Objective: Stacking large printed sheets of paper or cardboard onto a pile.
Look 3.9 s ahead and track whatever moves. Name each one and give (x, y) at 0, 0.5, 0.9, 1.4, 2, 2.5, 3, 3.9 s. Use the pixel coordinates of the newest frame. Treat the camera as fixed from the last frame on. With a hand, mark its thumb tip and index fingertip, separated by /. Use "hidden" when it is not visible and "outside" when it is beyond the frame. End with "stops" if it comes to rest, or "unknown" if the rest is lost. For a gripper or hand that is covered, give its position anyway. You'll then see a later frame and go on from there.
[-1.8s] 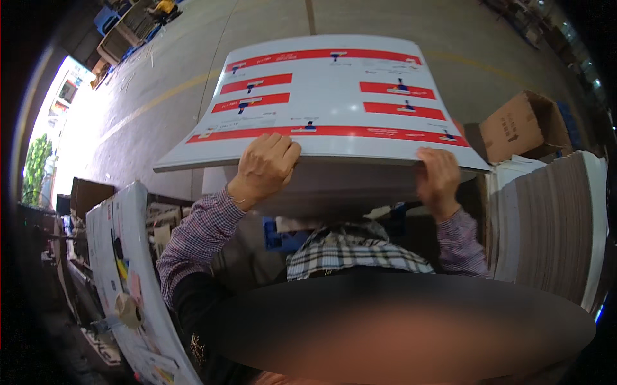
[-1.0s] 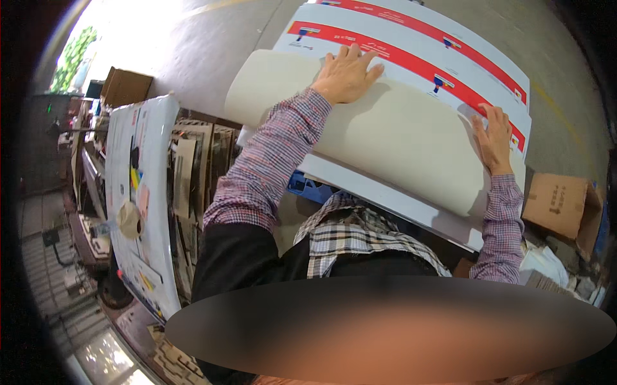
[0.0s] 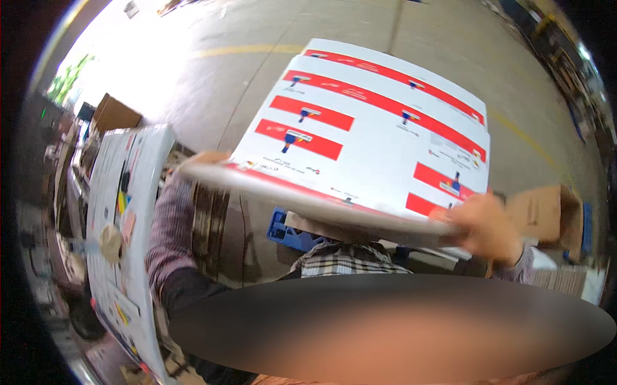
batch of red-and-white printed sheets: (362, 164) (359, 176) (363, 166) (356, 144) (363, 150) (350, 178) (362, 206) (349, 202)
left hand: (222, 165)/(224, 170) (233, 141)/(240, 145) (262, 102)/(270, 112) (245, 129)/(246, 120) (246, 125)/(247, 122) (355, 40)/(344, 35) (350, 132)/(337, 128) (272, 110)/(266, 117)
right hand: (450, 235)/(443, 210) (437, 289)/(421, 269) (385, 291)/(384, 261) (419, 76)/(427, 61) (419, 85)/(426, 76) (397, 163)/(407, 146) (434, 165)/(448, 178) (469, 178)/(474, 183)

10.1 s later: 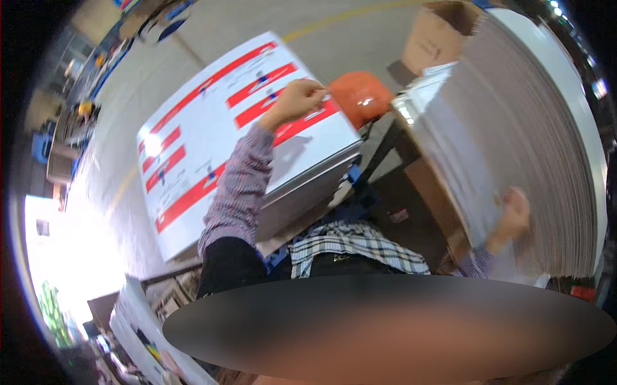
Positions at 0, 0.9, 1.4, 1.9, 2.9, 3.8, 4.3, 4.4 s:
batch of red-and-white printed sheets: (227, 140) (204, 144) (204, 144) (189, 147) (223, 198) (191, 224) (196, 225) (209, 212)
left hand: (325, 92)/(327, 94) (166, 247)/(168, 254) (189, 230)/(179, 226) (215, 216)/(207, 204) (191, 162)/(186, 160) (158, 274)/(163, 273) (164, 260)/(173, 263) (163, 244)/(170, 248)
right hand: (514, 196)/(512, 189) (360, 118)/(381, 124) (363, 102)/(361, 109) (323, 157)/(314, 139) (250, 125)/(252, 111) (277, 171)/(243, 158) (352, 218)/(308, 219) (351, 236)/(311, 229)

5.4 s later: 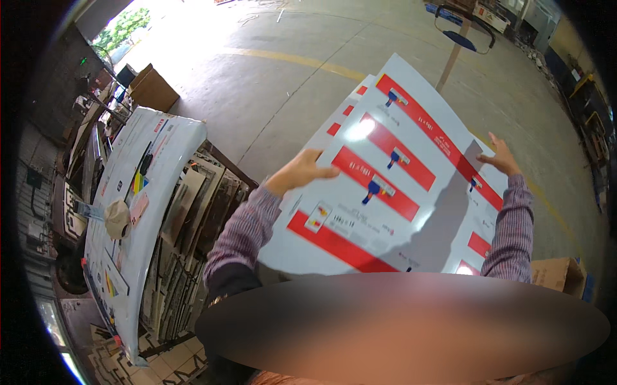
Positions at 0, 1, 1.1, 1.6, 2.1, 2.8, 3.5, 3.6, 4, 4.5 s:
batch of red-and-white printed sheets: (410, 197) (396, 210) (400, 219) (404, 238) (401, 233) (399, 235) (402, 231) (402, 229) (410, 232) (410, 223)
left hand: (339, 173)/(339, 159) (370, 83)/(361, 77) (453, 78)/(432, 75) (405, 165)/(394, 162) (408, 166)/(393, 173) (331, 140)/(324, 146) (304, 124)/(296, 118) (296, 125)/(276, 125) (293, 130)/(277, 138) (319, 94)/(316, 96)
right hand: (479, 158)/(489, 137) (475, 183)/(477, 167) (466, 209)/(473, 187) (470, 245)/(482, 234) (478, 199)/(482, 215) (504, 217)/(504, 226) (522, 227)/(524, 227) (525, 241)/(530, 242) (532, 257)/(521, 269) (531, 204)/(525, 216)

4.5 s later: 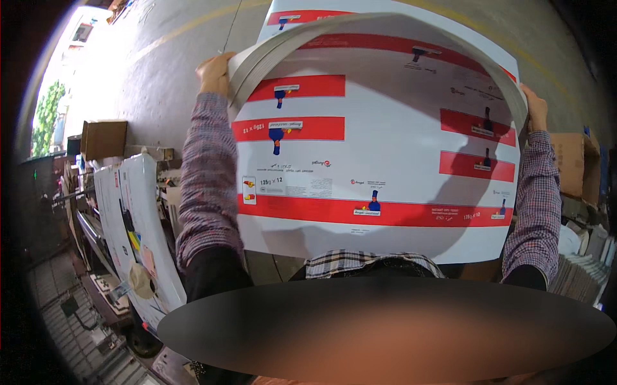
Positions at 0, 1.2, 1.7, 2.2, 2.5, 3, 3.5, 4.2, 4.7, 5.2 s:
batch of red-and-white printed sheets: (381, 135) (430, 355) hidden hidden hidden hidden hidden hidden hidden (590, 303)
left hand: (230, 50)/(230, 53) (396, 9)/(394, 29) unknown
right hand: (520, 84)/(518, 96) (457, 370)/(454, 361) unknown

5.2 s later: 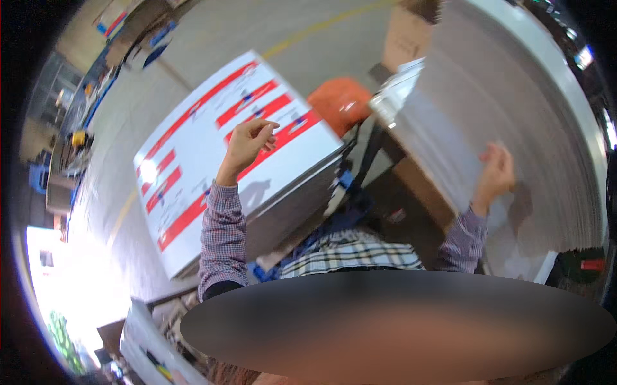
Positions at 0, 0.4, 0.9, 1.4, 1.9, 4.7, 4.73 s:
batch of red-and-white printed sheets: (212, 154) (208, 163) (211, 161) (213, 155) (195, 163) (227, 221) (224, 216)
left hand: (271, 125)/(277, 128) (177, 240)/(182, 237) (180, 248)/(180, 245) (223, 247)/(213, 230) (175, 236)/(170, 228) (159, 295)/(157, 288) (158, 300)/(155, 292)
right hand: (496, 149)/(491, 146) (335, 129)/(346, 129) (336, 112)/(346, 123) (309, 87)/(313, 92) (261, 178)/(260, 168) (225, 147)/(215, 128) (217, 138)/(204, 118)

